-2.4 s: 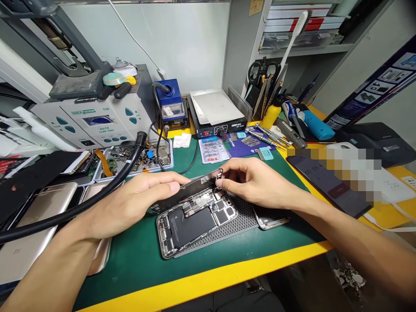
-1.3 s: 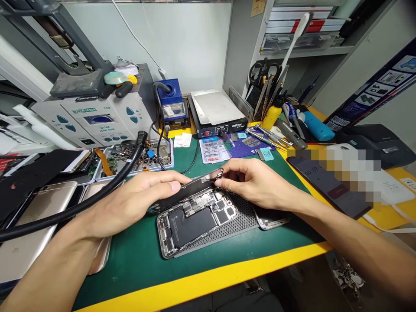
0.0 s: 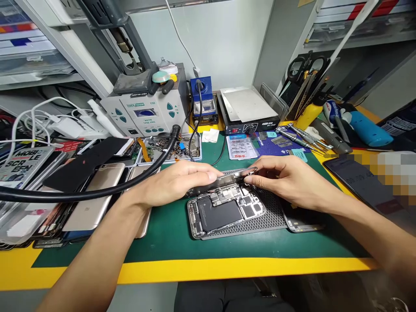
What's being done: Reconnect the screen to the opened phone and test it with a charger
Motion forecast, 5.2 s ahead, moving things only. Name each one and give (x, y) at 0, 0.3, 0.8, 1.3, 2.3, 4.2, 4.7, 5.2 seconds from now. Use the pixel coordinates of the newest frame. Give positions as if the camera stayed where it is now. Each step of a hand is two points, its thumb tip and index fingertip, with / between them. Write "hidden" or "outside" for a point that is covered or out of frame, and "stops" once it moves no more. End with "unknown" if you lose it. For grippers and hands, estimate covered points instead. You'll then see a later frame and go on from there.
left hand: (221, 175)/(232, 178) (221, 178)/(231, 180) (220, 181)/(229, 181) (220, 177)/(227, 187) (215, 178)/(222, 187) unknown

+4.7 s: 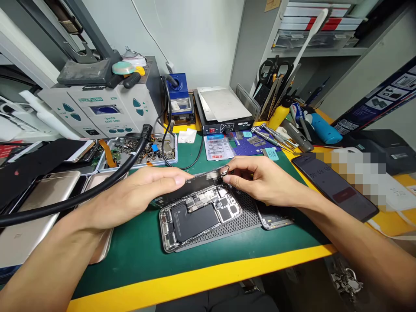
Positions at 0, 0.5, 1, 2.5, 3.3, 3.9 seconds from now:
cracked black phone screen: (192, 186) (191, 185) (190, 184) (209, 209) (204, 229) (196, 226)
opened phone body: (198, 218) (198, 218) (198, 218) (198, 218) (198, 226) (198, 232)
left hand: (193, 176)/(206, 181) (192, 176)/(206, 182) (191, 179)/(202, 182) (194, 232)/(214, 189) (163, 239)/(168, 187) (176, 261)/(156, 202)
right hand: (225, 178)/(223, 181) (224, 179)/(224, 182) (223, 179)/(223, 182) (241, 200)/(218, 180) (252, 191)/(228, 168) (224, 181)/(223, 173)

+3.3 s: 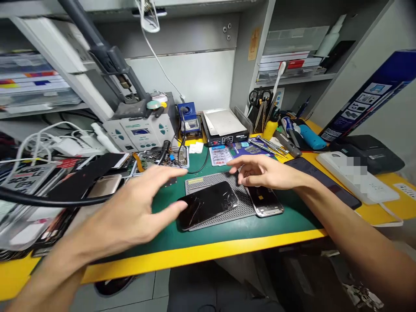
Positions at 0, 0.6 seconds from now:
left hand: (183, 207)/(185, 178) (189, 234)/(176, 192)
right hand: (243, 184)/(226, 168) (224, 178)/(224, 174)

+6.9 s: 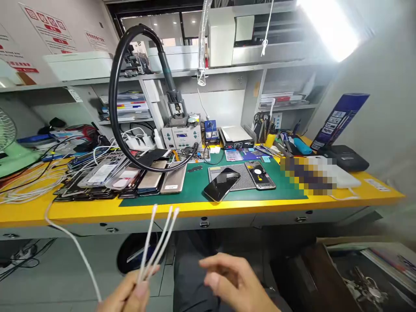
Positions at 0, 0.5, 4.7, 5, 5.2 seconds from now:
cracked black phone screen: (222, 184) (222, 184) hidden hidden (225, 197)
opened phone body: (222, 186) (222, 186) hidden hidden (224, 199)
white multi-head charging cable: hidden (201, 271) (201, 230) (200, 227) (198, 227)
right hand: (211, 266)/(203, 258) (211, 247)/(203, 252) (208, 204)/(204, 206) stops

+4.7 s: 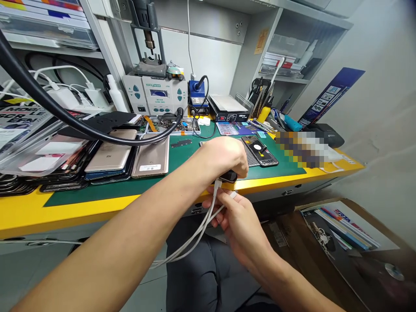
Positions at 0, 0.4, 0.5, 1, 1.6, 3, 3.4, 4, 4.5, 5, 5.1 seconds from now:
cracked black phone screen: hidden hidden (229, 178) (234, 156) (231, 156) hidden hidden (226, 157) (225, 156) (220, 151) (221, 149)
opened phone body: hidden hidden (228, 180) (227, 177) (234, 157) hidden hidden (232, 150) (239, 153) (237, 150) (237, 150)
white multi-head charging cable: (204, 225) (203, 221) (201, 221) (206, 210) (203, 212) (211, 185) stops
right hand: (215, 189)/(206, 192) (215, 187)/(209, 191) (216, 185)/(209, 190) (216, 184)/(211, 192) (207, 213)/(202, 206) (261, 161)/(259, 156) (262, 163)/(260, 157) (260, 168)/(258, 160) (258, 170)/(256, 161) stops

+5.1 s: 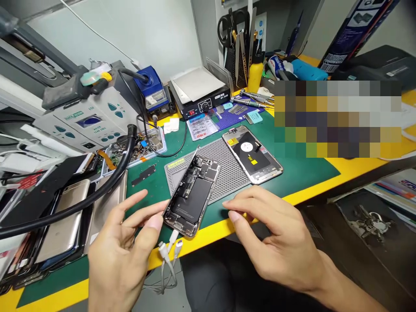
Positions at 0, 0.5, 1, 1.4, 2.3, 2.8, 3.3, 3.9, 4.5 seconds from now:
cracked black phone screen: (181, 184) (183, 178) (186, 184) (183, 183) (184, 185) (177, 183) (181, 188) (187, 194) (188, 197)
opened phone body: (192, 196) (192, 196) (192, 196) (192, 196) (192, 196) (192, 196) (192, 196) (192, 196) (184, 201)
left hand: (158, 206)/(147, 193) (165, 212)/(147, 194) (165, 214)/(148, 195) (162, 211)/(149, 196) (162, 210)/(148, 195) (150, 208)/(147, 194) unknown
right hand: (237, 219)/(225, 211) (207, 210)/(190, 201) (202, 210)/(193, 208) (200, 207)/(191, 194) (196, 206)/(194, 197) (194, 208)/(193, 194) (200, 208)/(196, 199) (218, 217)/(208, 208) (230, 212)/(216, 203)

